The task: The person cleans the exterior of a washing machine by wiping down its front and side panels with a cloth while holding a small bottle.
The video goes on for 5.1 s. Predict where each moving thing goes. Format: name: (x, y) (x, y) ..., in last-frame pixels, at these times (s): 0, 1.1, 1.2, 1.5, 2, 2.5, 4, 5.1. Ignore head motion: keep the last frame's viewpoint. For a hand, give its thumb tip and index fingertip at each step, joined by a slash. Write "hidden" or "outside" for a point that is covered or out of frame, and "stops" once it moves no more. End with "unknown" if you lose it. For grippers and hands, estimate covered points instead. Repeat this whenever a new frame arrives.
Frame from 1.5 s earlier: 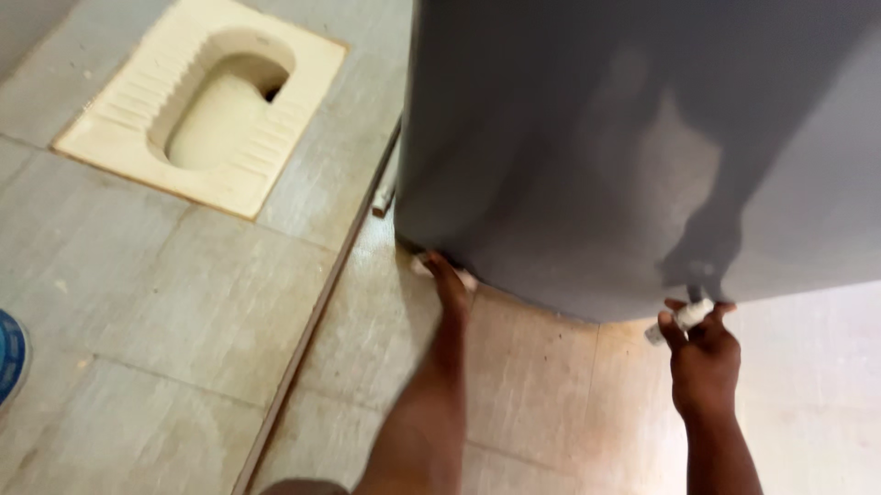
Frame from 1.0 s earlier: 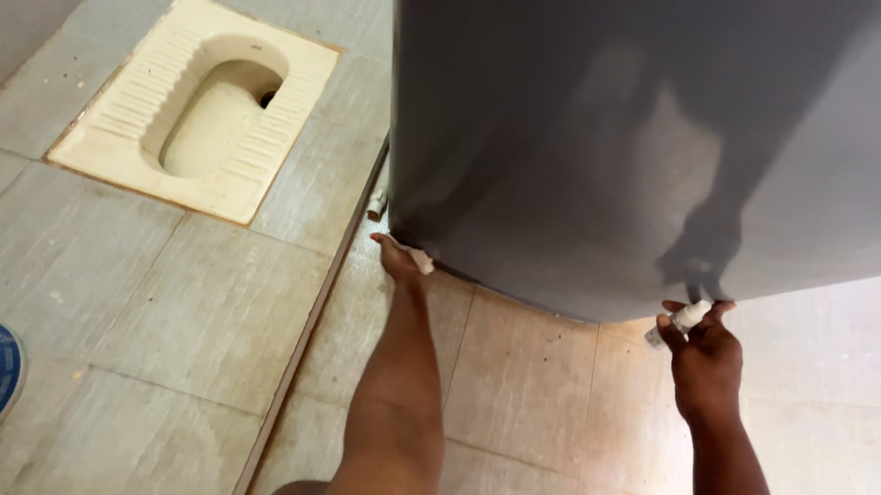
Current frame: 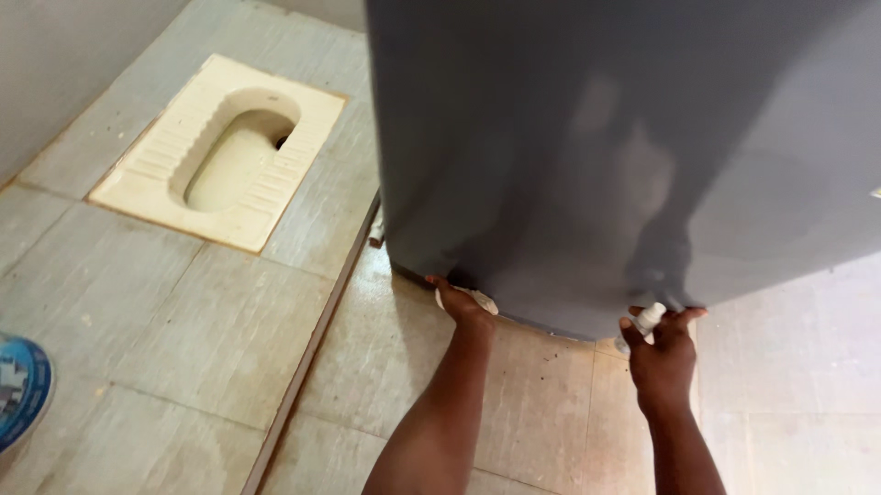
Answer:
beige cleaning cloth: (471, 298) (356, 131) (360, 127) (465, 158) (467, 179) stops
small spray bottle with white top: (643, 323) (638, 337) (638, 337) (638, 338) (640, 343) (558, 357) (546, 329) hidden
left hand: (431, 277)/(449, 274) (433, 159)/(380, 116) (443, 159)/(385, 119) (541, 211)/(490, 161) (474, 223)/(496, 192) (497, 221)/(501, 182) (498, 226)/(495, 183) (496, 229)/(493, 183)
right hand: (627, 320)/(685, 303) (620, 337)/(697, 311) (621, 338)/(698, 311) (622, 340)/(693, 313) (627, 334)/(638, 329) (567, 325)/(551, 356) (538, 321)/(542, 339) (525, 311)/(526, 325)

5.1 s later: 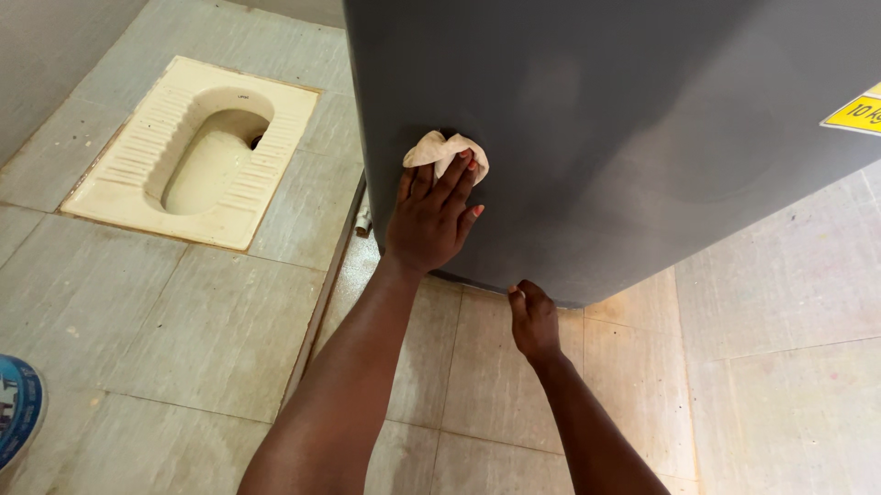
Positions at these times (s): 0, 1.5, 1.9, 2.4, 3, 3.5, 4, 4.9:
beige cleaning cloth: (446, 154) (435, 152) (511, 184) (523, 261) (585, 212) (563, 254) (481, 266) (525, 295)
small spray bottle with white top: hidden (673, 298) (655, 296) (653, 297) (647, 293) stops
left hand: (480, 207)/(473, 162) (482, 205)/(465, 160) (541, 241)/(540, 196) (505, 292)/(526, 270) (562, 245)/(589, 224) (546, 283)/(567, 265) (468, 288)/(479, 274) (486, 255)/(477, 260)
right hand: (513, 286)/(515, 300) (667, 284)/(679, 268) (648, 284)/(671, 263) (646, 283)/(669, 264) (639, 281)/(653, 263) (634, 281)/(644, 265) (637, 274)/(634, 268) (631, 283)/(628, 277)

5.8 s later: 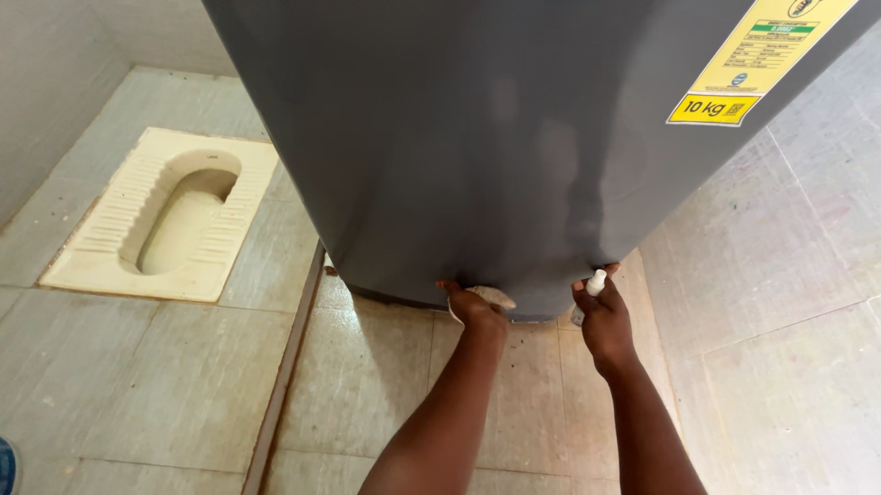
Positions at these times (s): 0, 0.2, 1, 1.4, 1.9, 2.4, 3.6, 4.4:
beige cleaning cloth: (487, 297) (487, 268) (507, 295) (528, 280) (583, 91) (534, 221) (454, 83) (440, 145)
small spray bottle with white top: (589, 293) (590, 293) (597, 295) (595, 297) (602, 293) (601, 292) (609, 285) (652, 300)
left hand: (438, 274)/(454, 269) (434, 244)/(460, 230) (481, 317)/(495, 296) (479, 301)/(504, 274) (523, 140)/(529, 115) (507, 249)/(511, 237) (464, 137)/(462, 121) (452, 187)/(446, 170)
right hand: (578, 284)/(585, 269) (577, 284)/(580, 271) (585, 285)/(582, 275) (584, 289)/(589, 273) (588, 288)/(592, 276) (589, 285)/(587, 278) (596, 275)/(594, 287) (676, 276)/(644, 301)

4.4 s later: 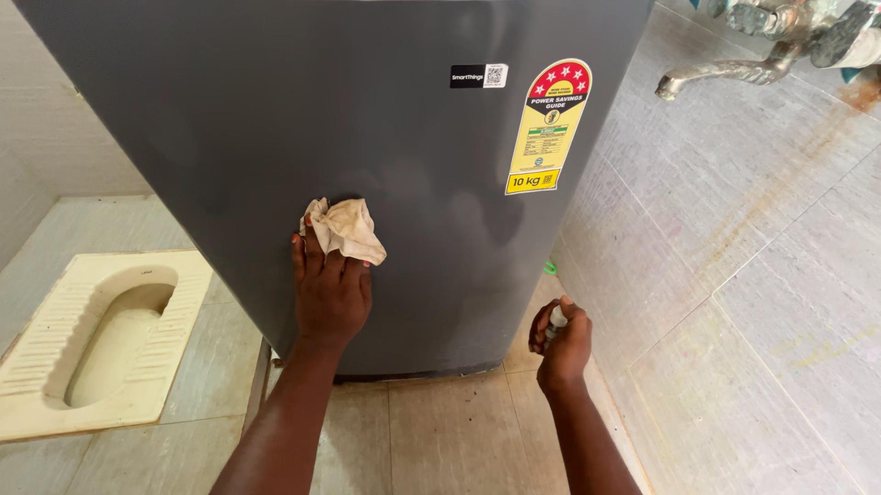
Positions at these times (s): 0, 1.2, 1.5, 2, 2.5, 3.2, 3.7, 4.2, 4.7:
beige cleaning cloth: (346, 230) (343, 193) (341, 171) (349, 142) (423, 82) (500, 183) (543, 200) (549, 261) (567, 235)
small spray bottle with white top: (555, 323) (531, 253) (523, 258) (511, 268) (568, 282) (529, 314) (528, 319) (526, 324) (541, 325)
left hand: (363, 263)/(356, 249) (346, 239)/(349, 212) (352, 225)/(343, 190) (348, 183)/(352, 163) (472, 144)/(441, 94) (461, 211)/(500, 176) (536, 237)/(535, 198) (527, 278)/(542, 257) (551, 257)/(552, 241)
right hand: (567, 299)/(549, 326) (540, 219)/(522, 258) (517, 219)/(519, 264) (511, 237)/(510, 277) (567, 263)/(551, 273) (525, 288)/(514, 305) (533, 290)/(516, 311) (531, 297)/(513, 310) (561, 298)/(539, 312)

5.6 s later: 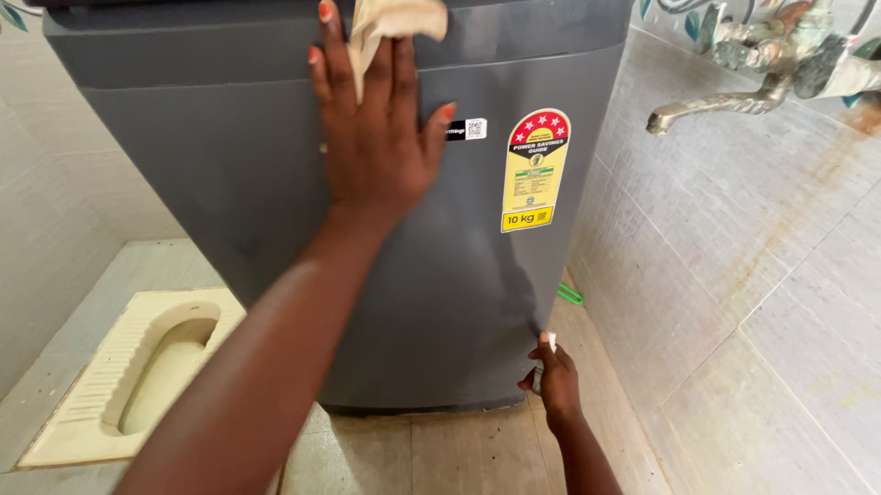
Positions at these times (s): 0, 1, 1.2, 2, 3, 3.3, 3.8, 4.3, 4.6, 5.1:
beige cleaning cloth: (390, 25) (469, 285) (470, 289) (466, 290) (469, 293) (469, 294) (467, 295) (466, 294) (467, 296) (475, 296)
small spray bottle with white top: (544, 362) hidden hidden (513, 408) (516, 434) (538, 435) (554, 399) (560, 382) (540, 413) (513, 455)
left hand: (453, 111)/(413, 40) (445, 311)/(468, 290) (450, 308)/(469, 292) (455, 310)/(469, 289) (453, 310)/(467, 291) stops
right hand: (545, 333)/(532, 360) (529, 387)/(523, 419) (512, 412)/(521, 430) (501, 400)/(509, 408) (501, 430)/(520, 444) (526, 428)/(541, 440) (543, 387)/(552, 404) (566, 359)/(556, 389) (530, 401)/(533, 432) (500, 454)/(523, 466)

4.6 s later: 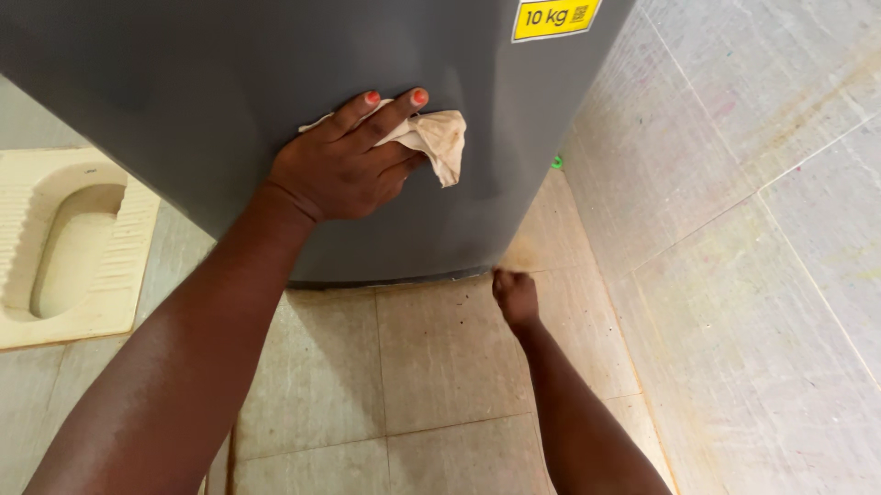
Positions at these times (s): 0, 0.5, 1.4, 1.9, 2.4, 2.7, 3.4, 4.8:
beige cleaning cloth: (431, 139) (441, 139) (441, 139) (440, 139) (430, 131) (434, 132) (506, 136) (508, 173)
small spray bottle with white top: (505, 278) (473, 315) (437, 317) (444, 319) (468, 353) (471, 366) (541, 258) (656, 283)
left hand: (414, 157)/(430, 134) (417, 160)/(425, 135) (414, 161)/(428, 134) (419, 166)/(425, 142) (408, 160)/(431, 137) (413, 162)/(432, 141) (486, 181)/(488, 156) (486, 200)/(495, 174)
right hand: (495, 265)/(495, 294) (460, 315)/(482, 324) (421, 317)/(442, 316) (433, 328)/(448, 326) (465, 366)/(457, 349) (473, 377)/(461, 360) (536, 251)/(530, 245) (643, 288)/(659, 274)

